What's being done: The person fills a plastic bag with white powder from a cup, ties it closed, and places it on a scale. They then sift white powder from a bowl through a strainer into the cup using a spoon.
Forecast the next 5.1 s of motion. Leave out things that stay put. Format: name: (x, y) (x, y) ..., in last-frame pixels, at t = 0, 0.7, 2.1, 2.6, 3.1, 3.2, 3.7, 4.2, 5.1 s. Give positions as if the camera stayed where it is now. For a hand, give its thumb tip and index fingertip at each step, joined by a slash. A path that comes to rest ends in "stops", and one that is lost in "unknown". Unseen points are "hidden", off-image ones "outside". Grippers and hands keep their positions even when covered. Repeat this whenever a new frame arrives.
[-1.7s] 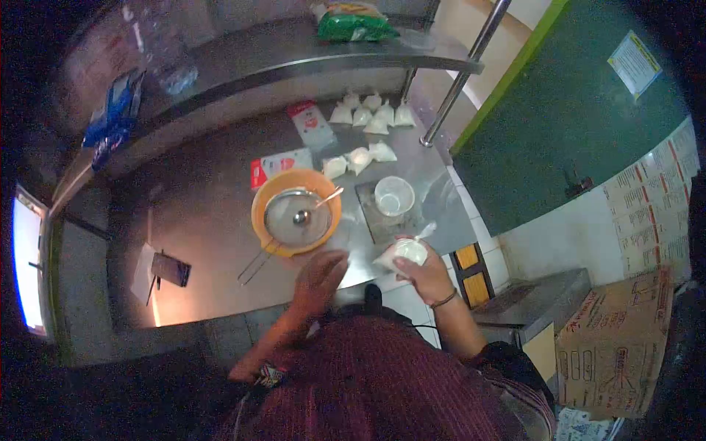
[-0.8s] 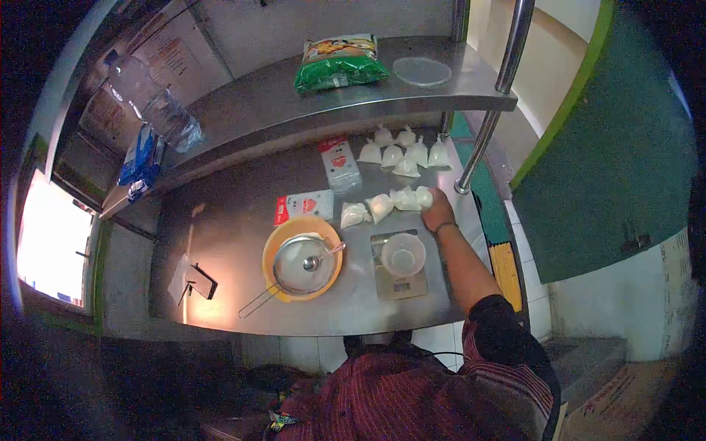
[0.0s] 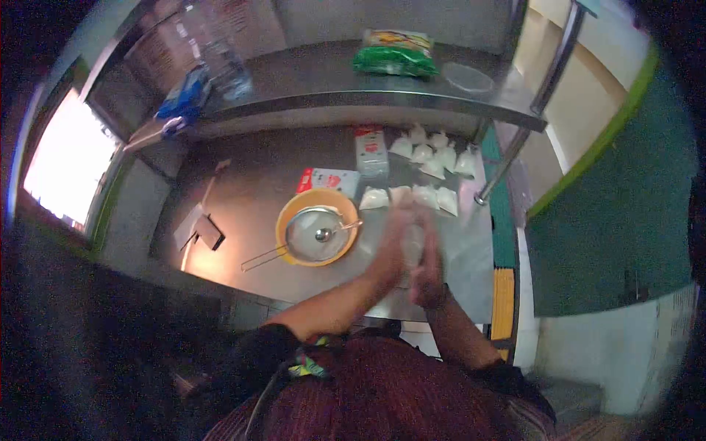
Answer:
clear plastic cup: (413, 243) (413, 243) (335, 211) (416, 240) stops
left hand: (418, 216)/(410, 194) (374, 290)/(374, 282) (288, 290)/(291, 281) (286, 296)/(292, 286) (289, 299)/(295, 290) (292, 301)/(298, 291) (319, 309)/(321, 295) (388, 278)/(376, 257) (395, 280)/(384, 258)
right hand: (408, 259)/(424, 208) (437, 248)/(440, 256) (351, 205)/(354, 199) (424, 251)/(422, 255) (416, 292)/(424, 285) (405, 298)/(420, 288) (400, 294)/(414, 278) (405, 289)/(417, 277) (408, 289)/(414, 269)

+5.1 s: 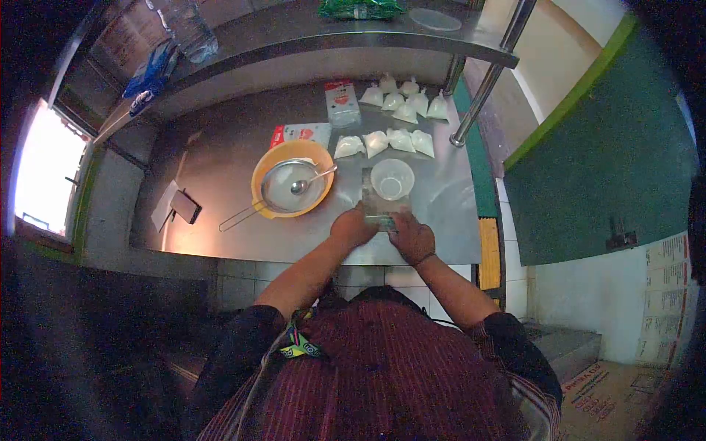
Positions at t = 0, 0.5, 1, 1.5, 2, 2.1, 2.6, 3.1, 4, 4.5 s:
left hand: (378, 222)/(364, 202) (362, 251)/(350, 243) (298, 304)/(292, 307) (307, 297)/(299, 295) (314, 272)/(315, 275) (324, 246)/(333, 247) (348, 255)/(349, 185) (342, 259)/(347, 250) (324, 278)/(351, 226) (263, 218)/(265, 193)
right hand: (392, 231)/(396, 210) (416, 242)/(431, 225) (414, 258)/(422, 264) (396, 262)/(406, 266) (389, 248)/(400, 227) (368, 238)/(390, 206) (386, 189)/(368, 171) (302, 226)/(319, 247) (382, 235)/(374, 218) (349, 223)/(356, 217)

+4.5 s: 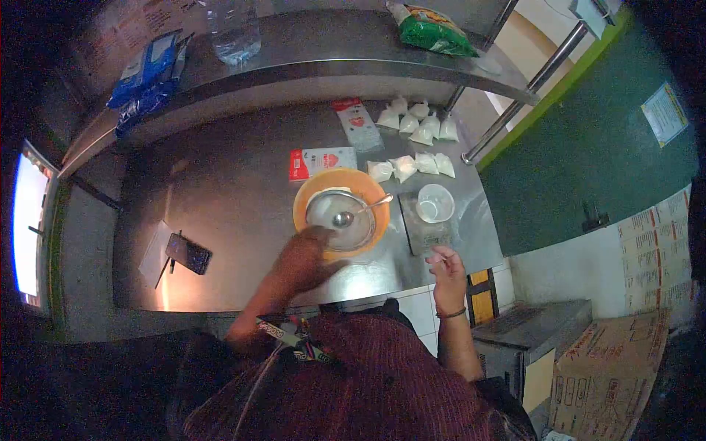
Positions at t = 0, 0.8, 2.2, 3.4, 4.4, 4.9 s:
metal mesh strainer: (340, 219) (340, 220) (344, 217) (343, 216) (321, 184) (316, 186)
metal spoon: (360, 211) (360, 211) (358, 216) (358, 219) (352, 215) (349, 233)
left hand: (346, 263)/(337, 233) (306, 264)/(306, 239) (314, 266)/(313, 240) (312, 269)/(308, 245) (300, 247)/(293, 231) (297, 252)/(286, 230)
right hand: (438, 253)/(436, 246) (388, 230)/(408, 210) (377, 236)/(376, 229) (378, 241)/(376, 228) (365, 225)/(365, 216) (358, 238)/(363, 233)

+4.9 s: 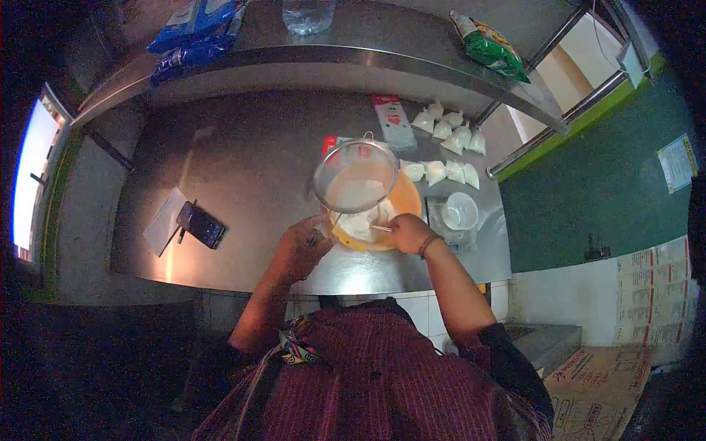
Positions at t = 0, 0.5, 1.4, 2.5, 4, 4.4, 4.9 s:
metal mesh strainer: (356, 175) (357, 184) (382, 170) (406, 190) (479, 207) stops
metal spoon: (377, 227) (401, 229) (415, 218) (440, 207) (490, 216) (489, 215) (493, 208)
left hand: (332, 239)/(322, 215) (333, 241)/(324, 214) (356, 220)/(351, 204) (390, 245)/(380, 226) (465, 251)/(461, 236) (468, 252)/(461, 237) (462, 252)/(454, 239)
right hand: (388, 234)/(393, 230) (423, 239)/(422, 240) (431, 231)/(430, 239) (462, 223)/(458, 227) (504, 227)/(499, 224) (503, 228)/(498, 225) (505, 220)/(501, 218)

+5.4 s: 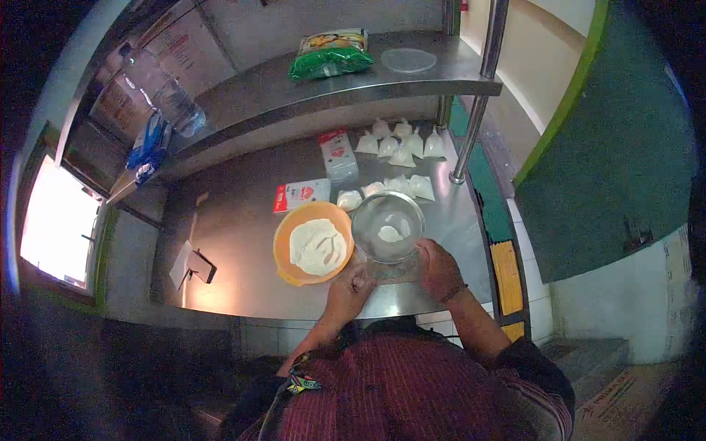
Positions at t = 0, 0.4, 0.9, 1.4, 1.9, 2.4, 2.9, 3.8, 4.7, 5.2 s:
right hand: (424, 245)/(422, 238) (427, 248)/(423, 237) (421, 260)/(418, 246) (425, 261)/(425, 240) (427, 256)/(422, 244) (431, 243)/(427, 235) (426, 254)/(421, 243) (432, 252)/(429, 234) (428, 258)/(424, 246) (432, 252)/(429, 237)

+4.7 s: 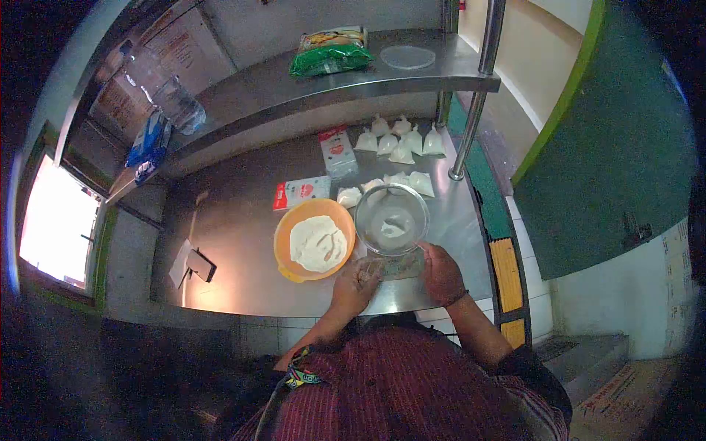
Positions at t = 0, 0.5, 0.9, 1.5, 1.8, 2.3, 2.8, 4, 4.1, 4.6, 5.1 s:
right hand: (428, 253)/(424, 241) (433, 247)/(430, 232) (428, 251)/(424, 241) (428, 249)/(424, 239) (425, 253)/(420, 244) (432, 249)/(430, 236) (426, 254)/(421, 241) (427, 233)/(430, 236) (427, 233)/(430, 235) (423, 241)/(423, 238) (427, 239)/(428, 238)

